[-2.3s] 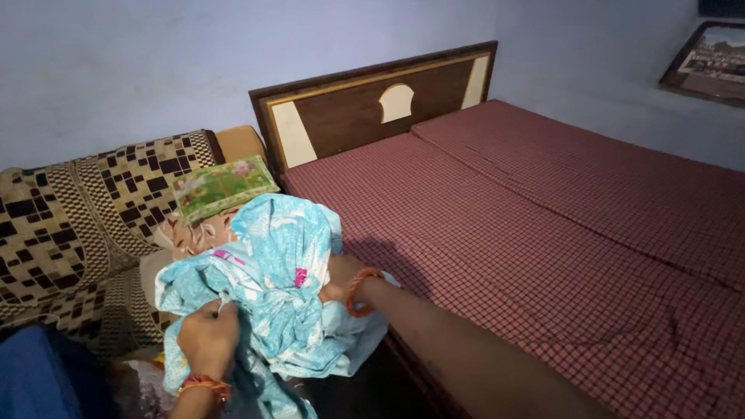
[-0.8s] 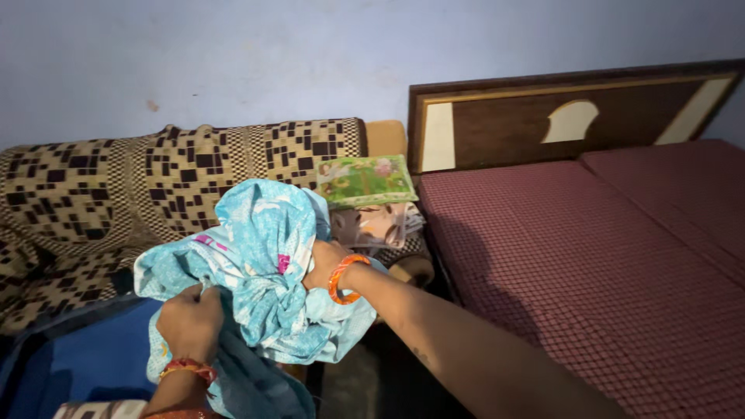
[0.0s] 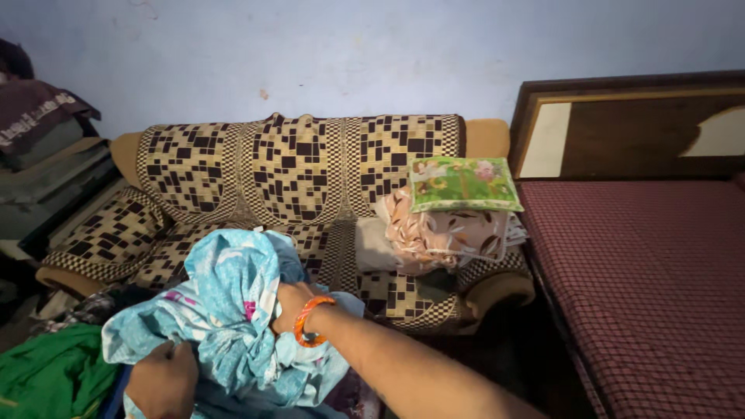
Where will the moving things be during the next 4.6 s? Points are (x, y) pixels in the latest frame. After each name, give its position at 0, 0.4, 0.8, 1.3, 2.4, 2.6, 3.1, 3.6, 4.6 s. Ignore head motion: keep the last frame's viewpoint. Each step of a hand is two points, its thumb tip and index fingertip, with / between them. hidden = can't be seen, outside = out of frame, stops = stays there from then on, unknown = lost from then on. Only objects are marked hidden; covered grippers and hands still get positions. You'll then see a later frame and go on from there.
light blue patterned bedsheet: (233, 320) (221, 337) (237, 365) (284, 347) hidden hidden hidden hidden hidden
left hand: (184, 342)/(170, 346) (171, 367)/(158, 370) (177, 358)/(168, 358) (264, 284)/(256, 279) (475, 195)/(469, 191) (489, 191)/(481, 186) (493, 189)/(484, 183) (491, 183)/(484, 174) (496, 211)/(484, 188)
right hand: (267, 329)/(265, 292) (260, 350)/(262, 313) (264, 353)/(257, 305) (284, 314)/(278, 271) (481, 217)/(483, 191) (494, 209)/(497, 183) (508, 204)/(506, 185) (510, 193)/(508, 174) (500, 213)/(492, 193)

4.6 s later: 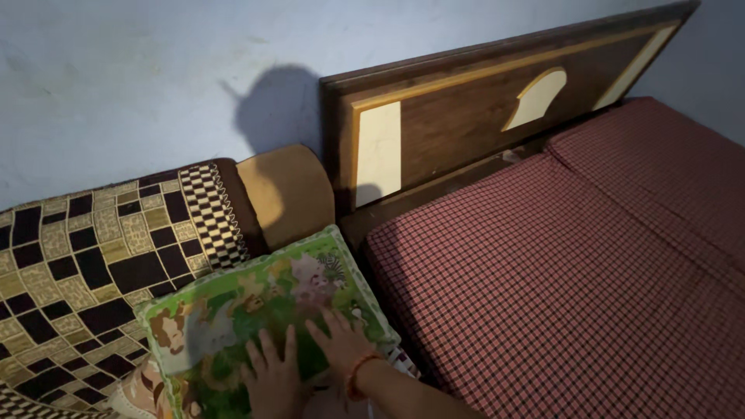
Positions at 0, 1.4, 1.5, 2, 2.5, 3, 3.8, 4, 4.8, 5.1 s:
small green printed pillow: (262, 326) (199, 335) (174, 345) outside outside outside outside stops
peach leaf-print pillowcase: (326, 402) (326, 402) (326, 402) (326, 402) (326, 402) (326, 402) (326, 402) (326, 402) (264, 274) (263, 271)
left hand: (323, 376)/(289, 326) (207, 346)/(214, 309) (174, 358)/(184, 324) outside outside outside (117, 374)/(124, 356) (179, 334)/(182, 327) (284, 314)/(268, 288) (293, 311)/(273, 286)
right hand: (332, 363)/(307, 322) (237, 331)/(227, 319) (218, 337)/(200, 326) outside/(103, 413) outside outside (145, 371)/(141, 359) (198, 333)/(188, 321) (304, 320)/(298, 280) (302, 295)/(293, 272)

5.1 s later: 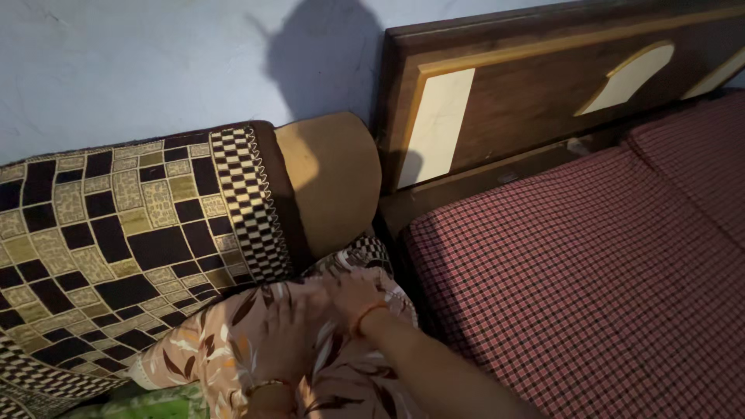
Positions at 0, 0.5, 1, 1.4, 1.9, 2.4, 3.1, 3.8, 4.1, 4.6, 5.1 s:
peach leaf-print pillowcase: (305, 347) (299, 360) (307, 362) (301, 325) outside outside hidden hidden hidden outside outside
left hand: (323, 328)/(302, 293) (298, 345)/(287, 306) (256, 333)/(252, 320) (172, 321)/(167, 302) outside/(526, 336) unknown
right hand: (334, 306)/(325, 275) (315, 340)/(290, 318) (261, 313)/(235, 306) (204, 334)/(206, 128) unknown

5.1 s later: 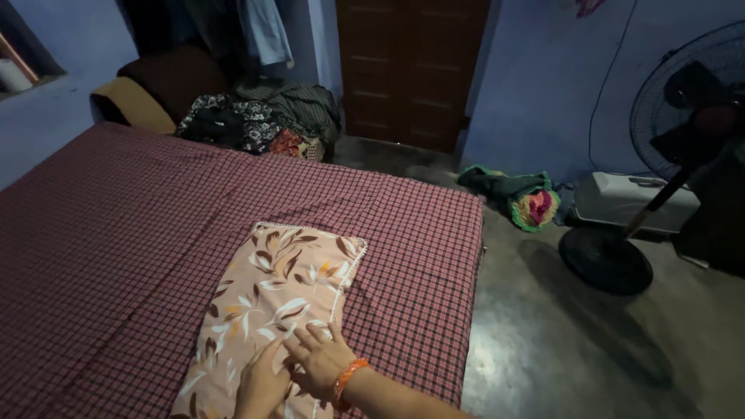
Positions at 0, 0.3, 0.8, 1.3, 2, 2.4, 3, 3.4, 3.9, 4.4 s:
peach leaf-print pillowcase: (277, 320) (282, 309) (270, 297) (294, 270) (286, 275) (269, 284) (257, 280) (260, 275) (269, 275) (277, 272)
off-white pillow: hidden hidden hidden hidden hidden (292, 400) (282, 378) (296, 366) (315, 378) (324, 386)
left hand: (286, 366)/(279, 337) (306, 370)/(300, 340) (297, 348)/(291, 321) (335, 356)/(340, 327) (311, 369)/(321, 336) (291, 369)/(306, 336) (290, 320)/(296, 316) (301, 295)/(308, 290) (321, 313)/(323, 310) (345, 325)/(349, 317)
right hand: (292, 381)/(286, 340) (313, 375)/(304, 350) (300, 365)/(298, 342) (295, 346)/(296, 334) (312, 364)/(316, 363) (287, 368)/(298, 357) (280, 335)/(297, 328) (320, 305)/(321, 292) (322, 353)/(351, 325) (328, 360)/(349, 333)

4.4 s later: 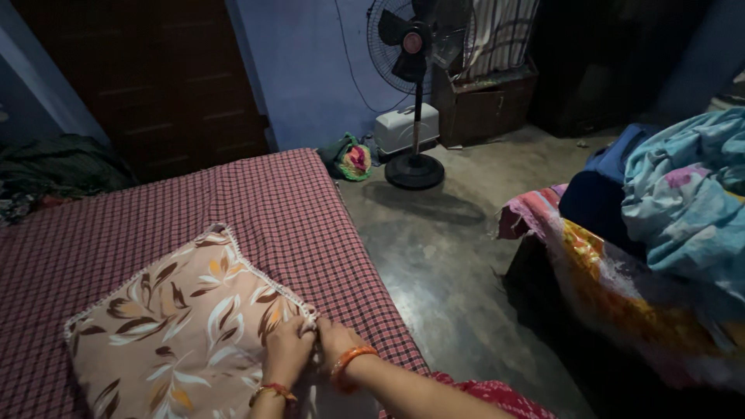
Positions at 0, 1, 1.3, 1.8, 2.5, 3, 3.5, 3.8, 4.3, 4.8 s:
peach leaf-print pillowcase: (186, 332) (163, 322) (178, 329) (179, 339) (211, 320) (215, 319) (219, 321) (215, 318) (200, 330) (199, 332)
off-white pillow: (338, 398) (296, 352) (329, 354) (342, 357) (348, 332) (357, 329) (361, 336) (356, 332) (345, 349) (347, 340)
left hand: (310, 329)/(308, 320) (208, 317)/(203, 314) (268, 328)/(262, 318) (291, 373)/(285, 344) outside/(303, 375) outside/(298, 380) outside/(299, 379) outside/(298, 383) outside/(268, 389) outside/(274, 393)
right hand: (323, 370)/(323, 329) (302, 312)/(290, 287) (328, 306)/(320, 281) (333, 359)/(326, 338) outside/(305, 383) outside/(314, 375) outside/(315, 378) outside/(316, 384) outside/(307, 406) outside/(301, 405)

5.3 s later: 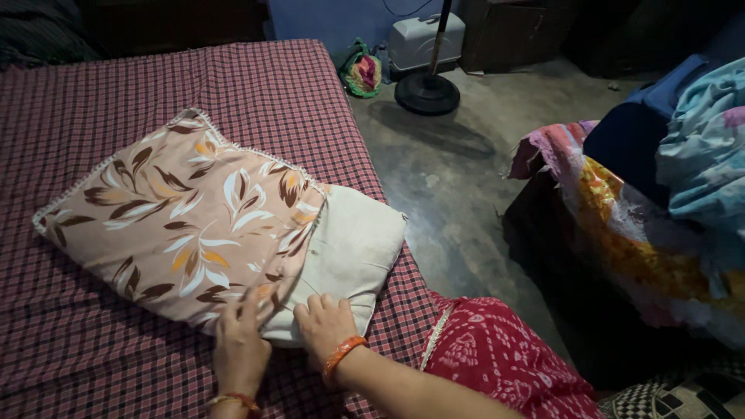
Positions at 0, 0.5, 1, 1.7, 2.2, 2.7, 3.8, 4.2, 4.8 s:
peach leaf-print pillowcase: (192, 230) (199, 221) (200, 213) (187, 218) (177, 219) (202, 201) (186, 205) (152, 203) (163, 215)
off-white pillow: (347, 256) (344, 269) (345, 272) (348, 272) (334, 250) (365, 244) (356, 243) (319, 240) (327, 237)
left hand: (252, 333)/(254, 289) (213, 310)/(200, 275) (257, 295)/(230, 255) (311, 230)/(290, 205) (263, 211)/(254, 209) (327, 196)/(320, 179) (299, 182)/(294, 183) (199, 189)/(194, 195) (244, 246)/(228, 216)
right hand: (315, 343)/(305, 318) (353, 346)/(340, 318) (324, 345)/(337, 316) (311, 261)/(322, 233) (317, 256)/(321, 251) (316, 240)/(322, 233) (327, 238)/(338, 216) (333, 254)/(345, 241) (312, 255)/(305, 231)

